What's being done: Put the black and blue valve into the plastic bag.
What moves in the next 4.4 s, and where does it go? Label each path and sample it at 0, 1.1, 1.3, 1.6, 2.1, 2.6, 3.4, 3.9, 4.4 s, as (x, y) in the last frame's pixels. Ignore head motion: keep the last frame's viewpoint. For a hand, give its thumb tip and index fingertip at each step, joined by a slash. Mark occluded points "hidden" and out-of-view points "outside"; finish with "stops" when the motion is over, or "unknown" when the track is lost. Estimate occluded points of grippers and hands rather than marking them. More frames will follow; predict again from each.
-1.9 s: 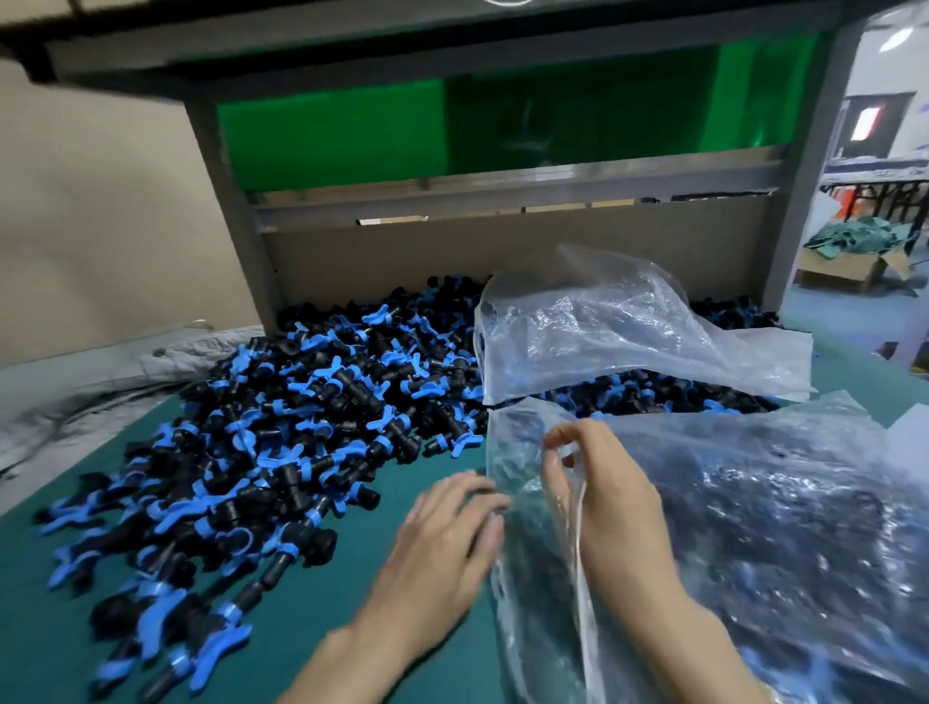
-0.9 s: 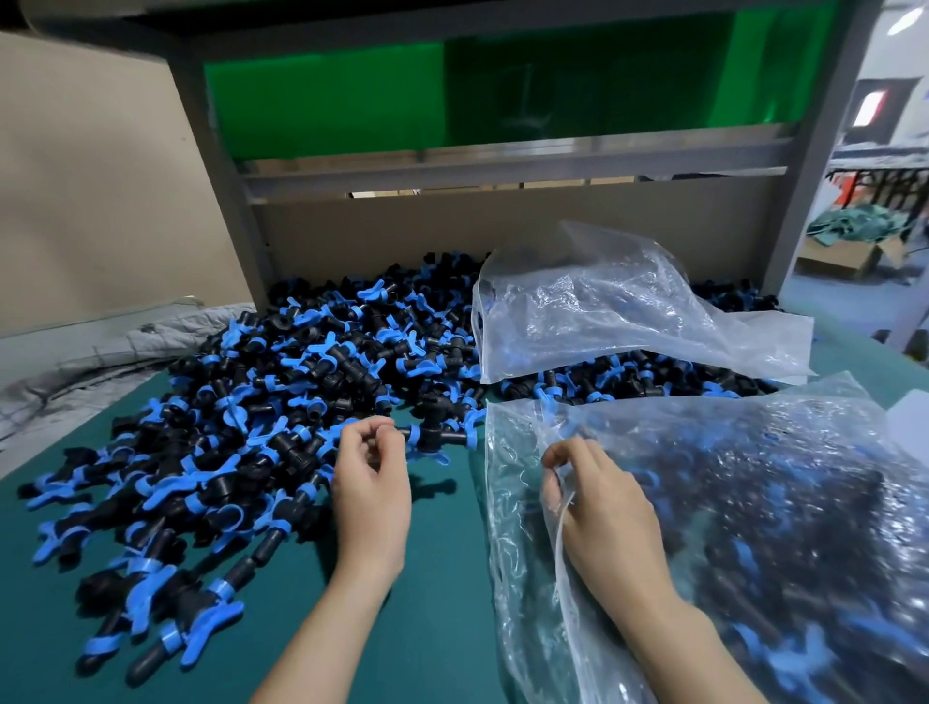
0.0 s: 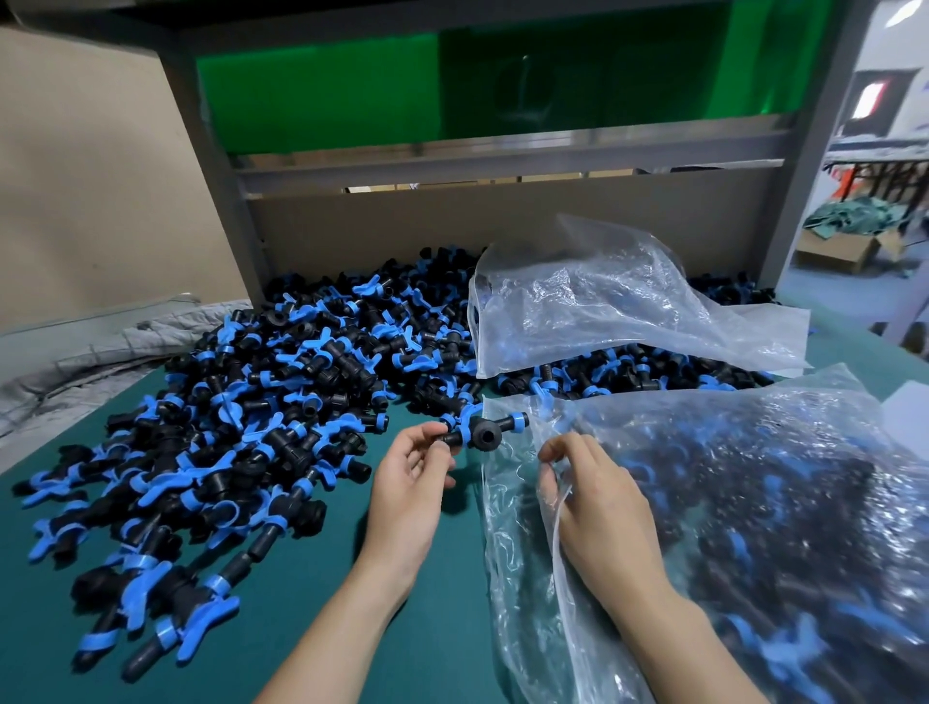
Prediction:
clear plastic bag of valves: (714, 534) (740, 536) (750, 531) (740, 528) (725, 523) (717, 522) (715, 533) stops
black and blue valve: (482, 431) (532, 460) hidden hidden hidden hidden hidden hidden hidden
black and blue valve: (455, 415) (455, 415) (455, 415) (455, 415) (455, 415) (439, 406) (458, 433) (461, 446) (462, 435)
left hand: (439, 446)/(445, 433) (491, 455)/(495, 449) (547, 481)/(556, 461) unknown
right hand: (543, 469)/(544, 465) (568, 424)/(572, 411) (555, 418)/(559, 403) unknown

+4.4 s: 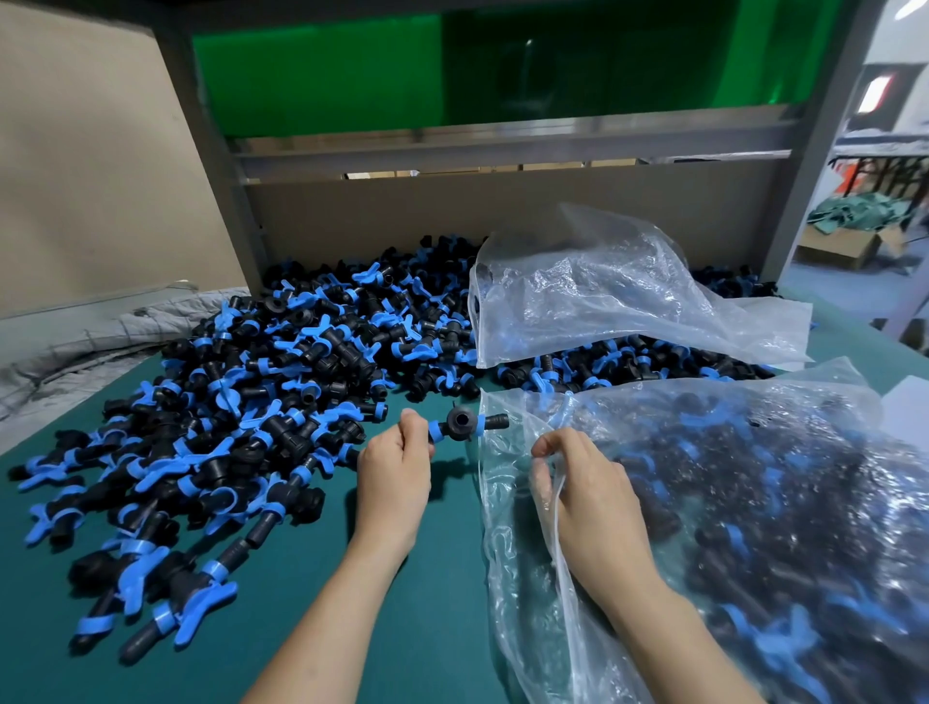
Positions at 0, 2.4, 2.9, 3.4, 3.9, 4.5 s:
black and blue valve: (338, 457) (338, 457) (338, 457) (338, 445) (453, 409) (460, 389)
right hand: (537, 459)/(539, 461) (553, 419)/(555, 406) (545, 432)/(549, 428) (563, 435)/(562, 437) (559, 437)/(560, 442) (555, 440)/(557, 443)

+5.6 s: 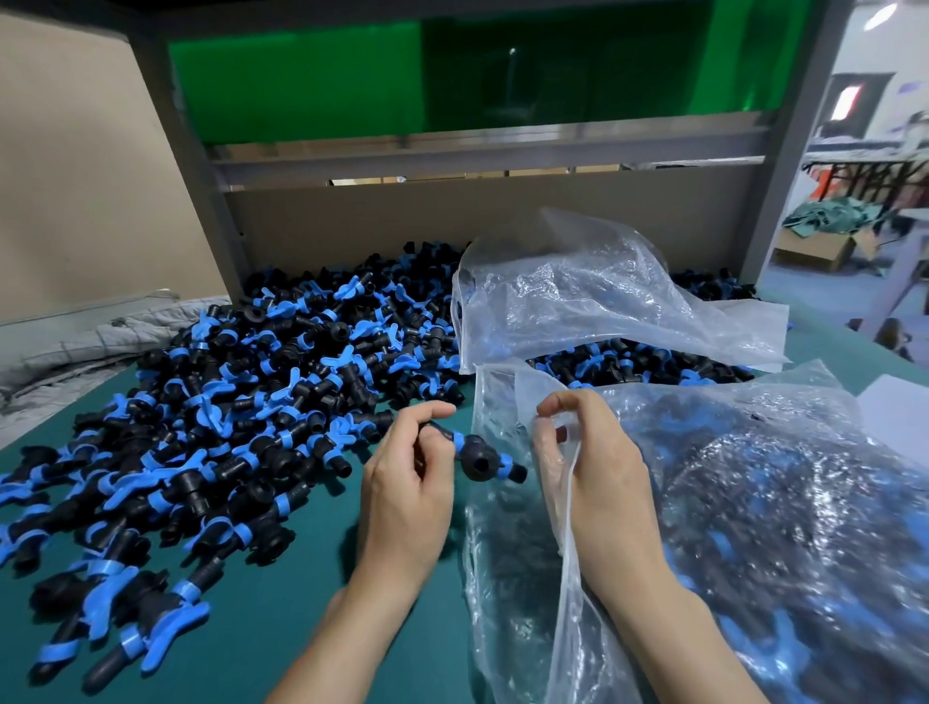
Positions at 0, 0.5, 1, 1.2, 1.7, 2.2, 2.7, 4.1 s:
black and blue valve: (360, 431) (360, 431) (360, 431) (360, 431) (370, 428) (429, 407) (453, 402) (450, 404)
right hand: (539, 424)/(543, 425) (540, 419)/(540, 411) (531, 445)/(529, 452) (531, 448)/(529, 457) stops

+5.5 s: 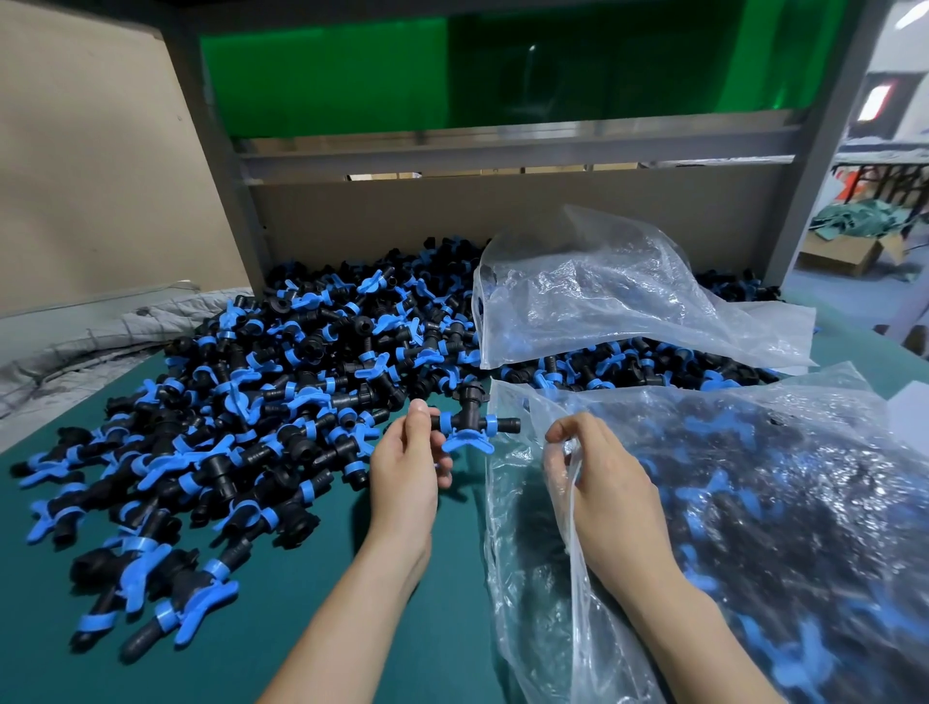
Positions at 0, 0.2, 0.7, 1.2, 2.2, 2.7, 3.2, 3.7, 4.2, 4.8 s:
clear plastic bag of valves: (718, 528) (721, 529) (735, 537) (731, 534) (721, 528) (716, 525) (714, 530) stops
black and blue valve: (469, 422) (465, 419) (495, 458) (488, 448) hidden hidden hidden hidden hidden hidden
black and blue valve: hidden hidden (370, 468) (370, 468) (370, 468) (391, 462) (405, 457) (442, 420) (476, 444) (460, 431)
left hand: (416, 402)/(442, 420) (417, 410)/(439, 415) (439, 456)/(461, 440) (430, 451)/(454, 437) unknown
right hand: (549, 448)/(553, 452) (558, 439)/(559, 444) (586, 406)/(588, 405) (586, 407)/(587, 409) unknown

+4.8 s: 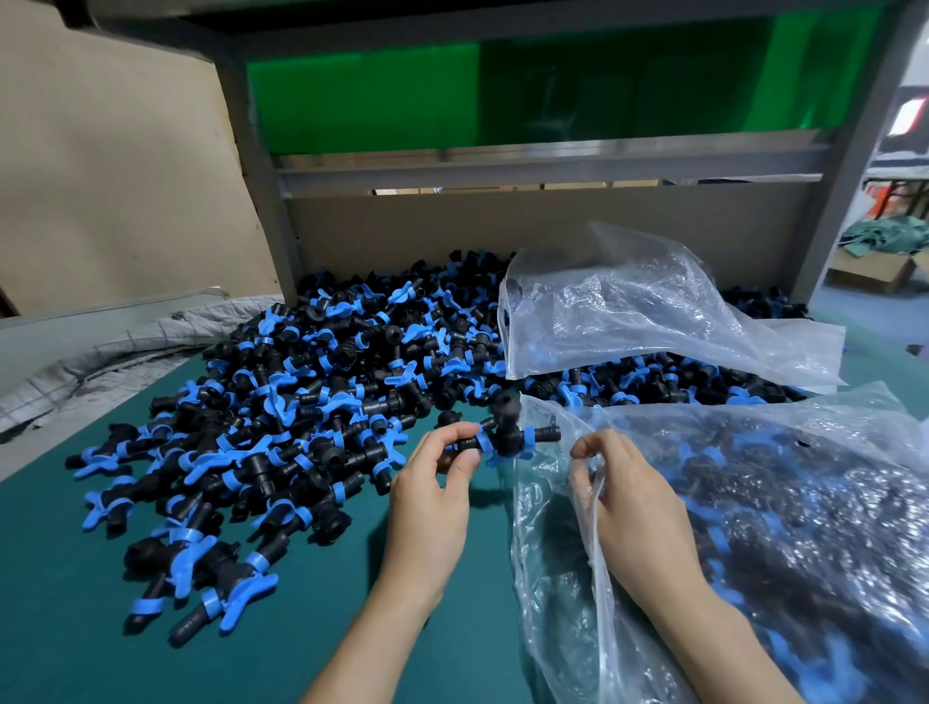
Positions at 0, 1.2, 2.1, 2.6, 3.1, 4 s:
clear plastic bag of valves: (737, 543) (751, 548) (758, 527) (742, 529) (739, 531) (737, 537)
black and blue valve: (505, 435) (521, 461) hidden hidden hidden hidden
black and blue valve: (464, 432) (464, 432) (464, 432) (464, 432) (512, 431) (516, 438)
left hand: (472, 449)/(482, 433) (469, 432)/(481, 497) (566, 464)/(570, 484) (445, 438)/(431, 451) (475, 448)/(477, 436) (477, 448)/(481, 437)
right hand: (575, 466)/(578, 467) (588, 430)/(588, 430) (579, 434)/(580, 433) (578, 452)/(577, 454) stops

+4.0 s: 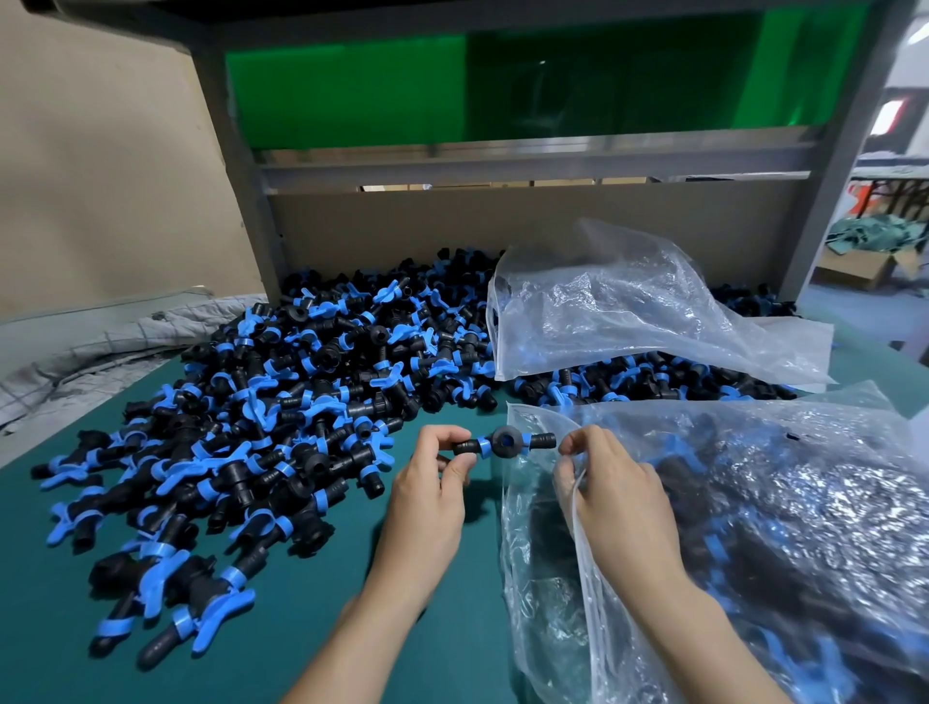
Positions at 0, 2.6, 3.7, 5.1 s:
clear plastic bag of valves: (732, 543) (749, 545) (750, 560) (745, 559)
black and blue valve: (369, 460) (369, 460) (462, 444) (473, 429)
left hand: (465, 453)/(468, 442) (552, 458)/(554, 463) (408, 428)/(434, 431) (448, 457)/(444, 447)

